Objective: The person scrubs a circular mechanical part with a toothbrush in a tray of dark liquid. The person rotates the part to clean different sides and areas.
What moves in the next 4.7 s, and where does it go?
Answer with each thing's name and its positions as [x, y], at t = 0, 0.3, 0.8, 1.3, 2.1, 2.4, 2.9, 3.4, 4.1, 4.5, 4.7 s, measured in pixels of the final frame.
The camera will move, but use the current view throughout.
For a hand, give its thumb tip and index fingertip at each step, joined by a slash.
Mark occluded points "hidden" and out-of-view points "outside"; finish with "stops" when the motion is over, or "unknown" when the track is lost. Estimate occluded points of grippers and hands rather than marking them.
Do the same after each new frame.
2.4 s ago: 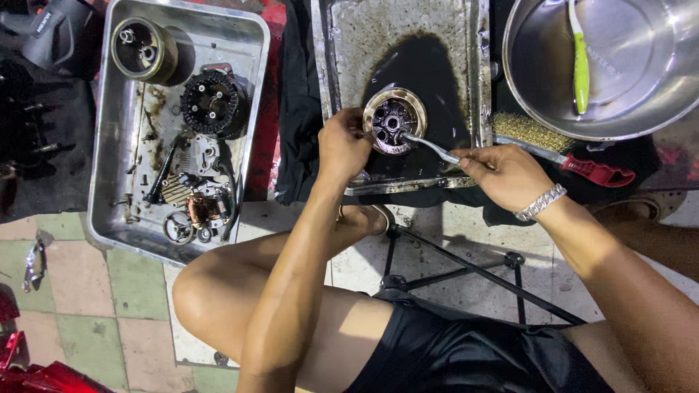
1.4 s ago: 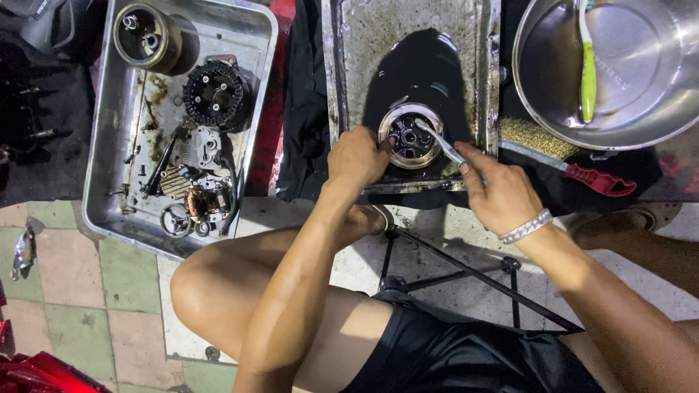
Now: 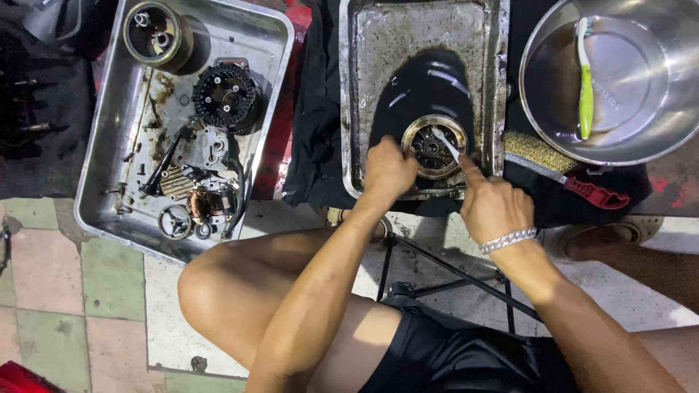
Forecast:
gray and white toothbrush: [453, 152] [459, 157] [449, 150] [448, 145] [447, 151] [449, 157] [454, 140] [454, 135] [459, 133] [470, 152] [450, 149]
left hand: [410, 151]/[394, 152] [425, 159]/[405, 163] [431, 179]/[414, 107] [435, 176]/[413, 109] [434, 178]/[412, 110] [435, 176]/[417, 111] [434, 184]/[418, 110] [436, 184]/[419, 110] [435, 183]/[419, 110] [438, 178]/[405, 106] [438, 179]/[406, 107]
right hand: [476, 184]/[467, 155] [477, 187]/[468, 160] [465, 179]/[456, 154] [471, 173]/[457, 146] [465, 166]/[452, 144] [470, 168]/[449, 155] [488, 146]/[458, 142] [486, 139]/[460, 135] [493, 140]/[462, 131] [495, 178]/[479, 151] [470, 172]/[457, 146]

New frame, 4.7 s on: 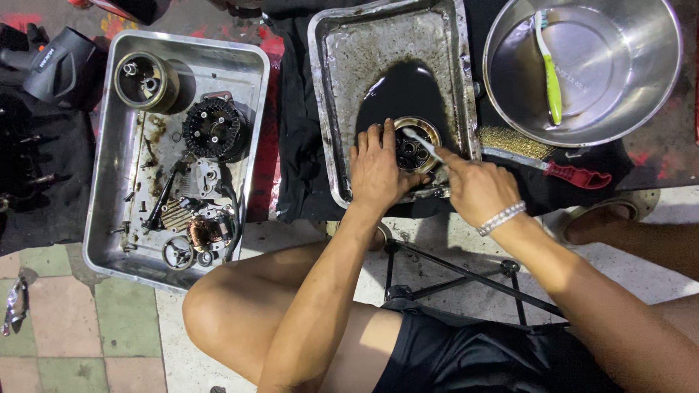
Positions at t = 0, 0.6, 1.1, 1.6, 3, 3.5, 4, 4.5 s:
gray and white toothbrush: [433, 151] [438, 140] [442, 147] [441, 141] [433, 150] [441, 156] [424, 159] [428, 168]
left hand: [427, 181]/[386, 118] [426, 184]/[386, 118] [426, 183]/[385, 117] [429, 182]/[390, 116] [426, 179]/[391, 114] [428, 176]/[380, 140] [386, 147]/[383, 142] [390, 148]/[381, 148]
right hand: [454, 170]/[439, 147] [475, 160]/[448, 139] [462, 158]/[442, 145] [466, 152]/[445, 138] [458, 168]/[432, 149] [462, 171]/[445, 154] [443, 179]/[427, 156] [444, 179]/[427, 163]

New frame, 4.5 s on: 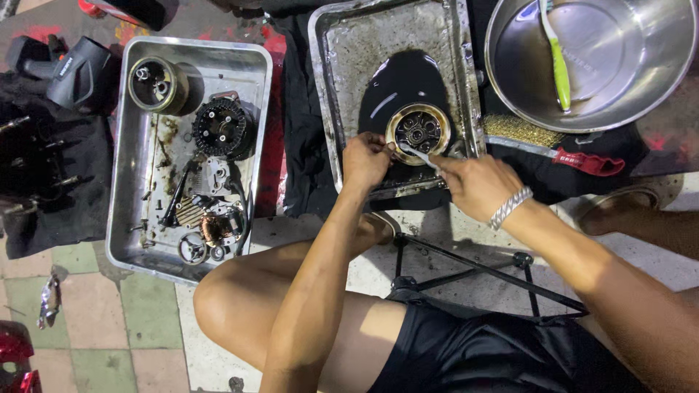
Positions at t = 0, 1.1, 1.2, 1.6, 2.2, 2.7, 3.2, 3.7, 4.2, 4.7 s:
round metal clutch hub: [418, 134] [424, 140] [422, 141] [410, 137] [415, 134] [415, 134] [415, 133] [416, 135] [423, 134] [438, 135]
gray and white toothbrush: [430, 163] [435, 137] [435, 136] [444, 157] [435, 153] [436, 147] [427, 163] [443, 155] [445, 138] [448, 144]
left hand: [393, 145]/[385, 144] [396, 142]/[392, 133] [391, 140]/[390, 130] [388, 145]/[378, 144] [388, 138]/[382, 140] [393, 139]/[384, 139] [393, 138]/[383, 137] [392, 137]/[385, 134] [400, 135]/[393, 127] [408, 141]/[406, 120]
right hand: [445, 174]/[429, 158] [470, 148]/[439, 129] [471, 147]/[441, 129] [470, 170]/[456, 156] [457, 164]/[444, 153] [459, 167]/[445, 148] [447, 184]/[435, 163] [466, 177]/[453, 155] [448, 147]/[440, 140] [468, 160]/[452, 137]

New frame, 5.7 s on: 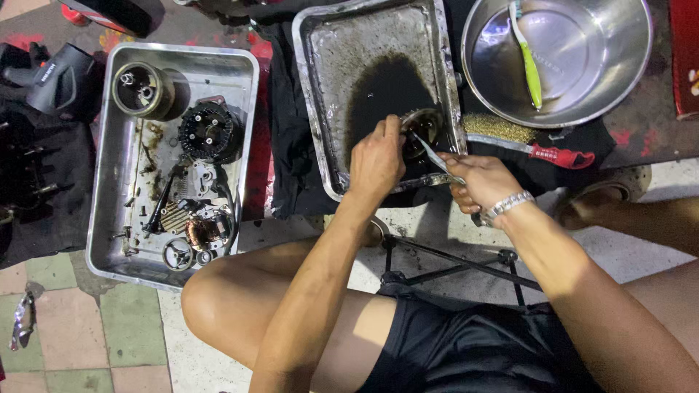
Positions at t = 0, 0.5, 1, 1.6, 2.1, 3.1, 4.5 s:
round metal clutch hub: [421, 133] [405, 109] [421, 120] [434, 124] [437, 124] [430, 128] [442, 136]
gray and white toothbrush: [438, 162] [452, 158] [446, 164] [446, 165] [443, 164] [464, 171] [473, 193]
left hand: [400, 137]/[393, 128] [389, 134]/[394, 124] [409, 159]/[415, 151] [410, 163]/[422, 142] [410, 149]/[412, 148] [389, 137]/[389, 137] [399, 142]/[391, 138]
right hand: [448, 163]/[434, 160] [467, 171]/[453, 161] [457, 174]/[447, 167] [457, 177]/[447, 176] [455, 178]/[446, 177] [472, 170]/[458, 178] [475, 176]/[460, 186]

